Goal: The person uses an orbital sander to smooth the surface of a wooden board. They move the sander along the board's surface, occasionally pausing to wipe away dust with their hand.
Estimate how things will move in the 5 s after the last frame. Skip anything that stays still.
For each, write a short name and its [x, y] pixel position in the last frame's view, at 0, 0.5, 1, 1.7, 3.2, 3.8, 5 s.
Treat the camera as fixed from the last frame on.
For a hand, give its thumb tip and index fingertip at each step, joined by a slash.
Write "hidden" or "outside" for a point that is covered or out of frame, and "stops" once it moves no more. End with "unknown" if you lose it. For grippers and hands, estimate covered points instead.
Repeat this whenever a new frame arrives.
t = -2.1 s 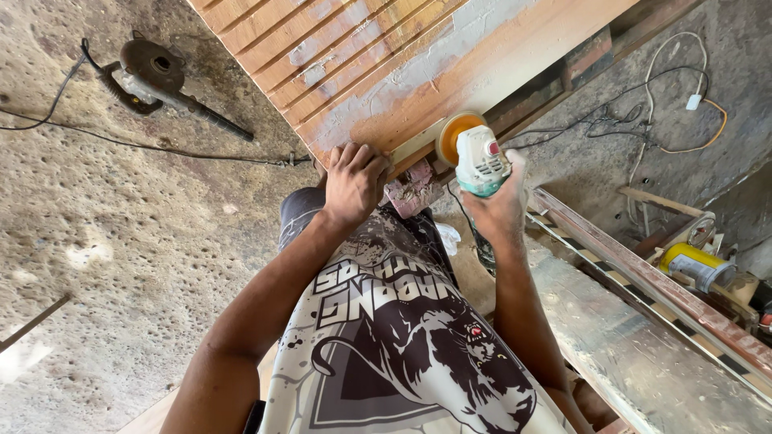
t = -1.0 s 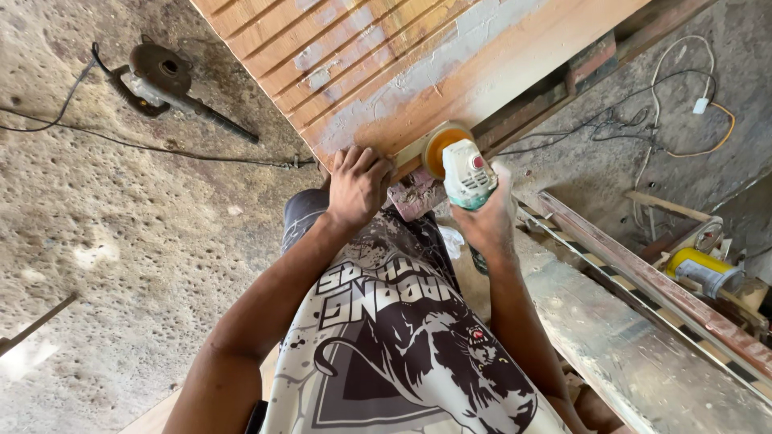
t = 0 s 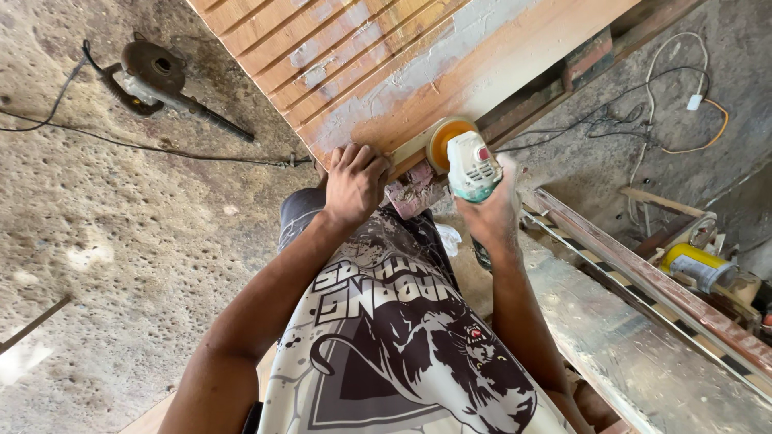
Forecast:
white and teal sander with orange disc: [473, 175] [472, 174] [472, 174] [481, 170] [488, 163] [488, 164] [474, 167]
right hand: [456, 194]/[494, 155] [456, 191]/[497, 155] [453, 194]/[491, 157] [461, 188]/[504, 153] [466, 182]/[509, 145] [468, 183]/[511, 144] [457, 185]/[499, 146]

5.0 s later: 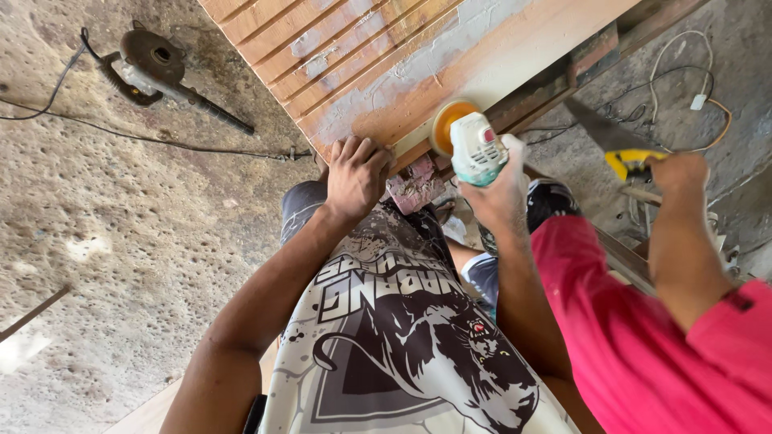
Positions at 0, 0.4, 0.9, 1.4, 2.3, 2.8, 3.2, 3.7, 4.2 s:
white and teal sander with orange disc: [478, 159] [496, 157] [478, 168] [459, 167] [492, 147] [457, 168] [471, 158] [504, 146] [456, 172]
thin pale wooden strip: [411, 140] [416, 137] [410, 137] [399, 145] [407, 138] [397, 145] [404, 142] [408, 139] [397, 147]
right hand: [460, 178]/[504, 138] [471, 176]/[520, 136] [460, 187]/[501, 147] [446, 187]/[484, 141] [471, 169]/[513, 128] [445, 189]/[479, 143] [454, 176]/[494, 131] [479, 169]/[525, 128] [441, 189]/[476, 148]

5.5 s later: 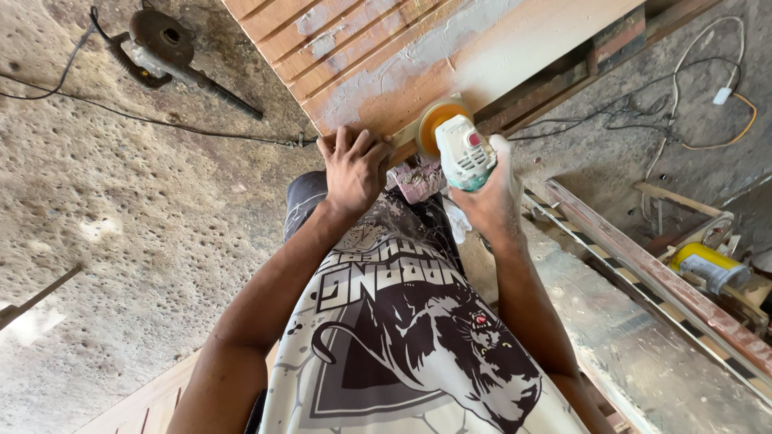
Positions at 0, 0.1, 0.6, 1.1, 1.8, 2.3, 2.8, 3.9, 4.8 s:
white and teal sander with orange disc: [464, 163] [470, 160] [509, 146] [524, 169] [487, 160] [469, 158] [489, 153] [488, 149] [469, 157]
thin pale wooden strip: [405, 134] [408, 135] [418, 130] [426, 124] [417, 127] [409, 128] [418, 125] [417, 125] [410, 129]
left hand: [390, 149]/[388, 149] [389, 150]/[389, 147] [393, 153]/[389, 148] [396, 140]/[391, 141] stops
right hand: [451, 181]/[490, 139] [452, 175]/[497, 135] [484, 166]/[533, 127] [496, 184]/[548, 151] [466, 179]/[511, 138] [454, 178]/[493, 134] [470, 175]/[515, 129] [470, 171]/[510, 126] [454, 179]/[492, 133]

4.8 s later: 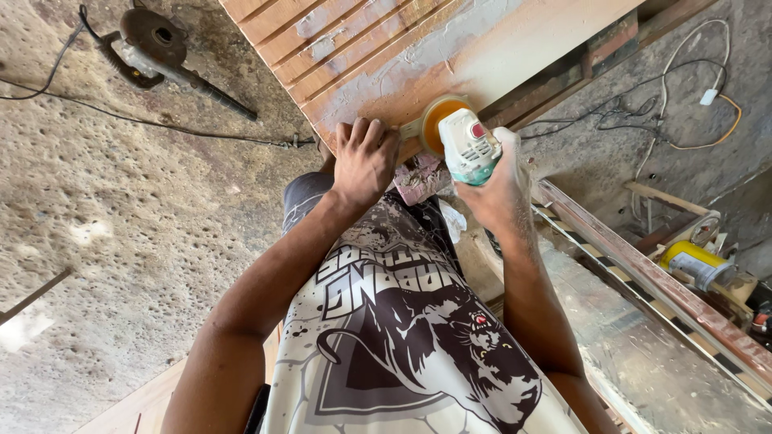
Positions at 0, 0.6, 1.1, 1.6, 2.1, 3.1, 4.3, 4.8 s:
white and teal sander with orange disc: [469, 157] [482, 149] [471, 151] [502, 139] [471, 154] [506, 148] [496, 152] [484, 153]
right hand: [454, 179]/[492, 133] [464, 176]/[507, 126] [456, 174]/[494, 125] [478, 160]/[523, 117] [457, 179]/[496, 130] [481, 170]/[527, 129] [473, 171]/[516, 129] [465, 177]/[508, 129]

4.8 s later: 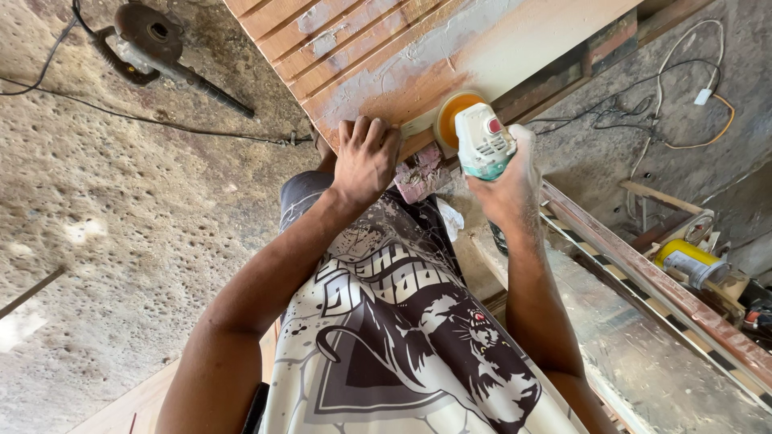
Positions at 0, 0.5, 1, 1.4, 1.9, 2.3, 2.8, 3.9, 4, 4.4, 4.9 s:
white and teal sander with orange disc: [485, 152] [511, 137] [545, 181] [532, 188] [542, 188] [498, 176] [467, 160] [476, 155] [483, 153] [510, 145] [513, 171]
thin pale wooden strip: [417, 124] [423, 119] [466, 99] [439, 106] [434, 113] [434, 111] [413, 119] [416, 121] [420, 118] [429, 116] [435, 116]
left hand: [395, 141]/[394, 132] [398, 142]/[395, 133] [442, 102]/[475, 99] [428, 98]/[448, 79] [407, 112]/[399, 118] [397, 129]/[399, 116] [400, 129]/[394, 129] [395, 128]/[391, 132] [395, 130]/[390, 131] [396, 131]/[391, 133] [398, 126]/[395, 119]
right hand: [466, 176]/[509, 129] [485, 158]/[533, 118] [515, 189]/[567, 167] [507, 197]/[552, 176] [512, 194]/[566, 172] [474, 191]/[524, 160] [451, 177]/[493, 139] [456, 168]/[498, 136] [461, 166]/[500, 135] [481, 160]/[530, 127] [483, 181]/[537, 153]

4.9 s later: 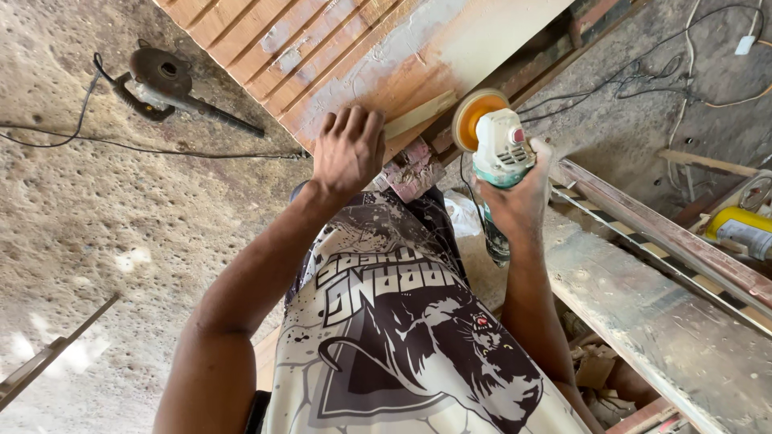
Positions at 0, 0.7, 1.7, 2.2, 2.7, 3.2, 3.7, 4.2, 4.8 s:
white and teal sander with orange disc: [502, 163] [453, 144] [472, 136] [493, 132] [446, 144] [480, 132] [535, 146] [520, 188] [513, 175]
thin pale wooden strip: [416, 116] [390, 124] [399, 122] [403, 119] [386, 127] [402, 122] [425, 113] [367, 41] [370, 50]
left hand: [380, 131]/[377, 124] [376, 133]/[360, 81] [374, 134]/[362, 84] [373, 135]/[360, 84] [376, 134]/[364, 84] [377, 136]/[369, 87] [406, 140]/[399, 121] [325, 80]/[329, 77] [333, 79]/[324, 84]
right hand: [471, 176]/[526, 141] [437, 166]/[477, 114] [456, 162]/[495, 114] [471, 158]/[516, 111] [434, 167]/[468, 112] [463, 159]/[502, 110] [507, 150]/[569, 118] [500, 189]/[551, 168] [489, 179]/[536, 154]

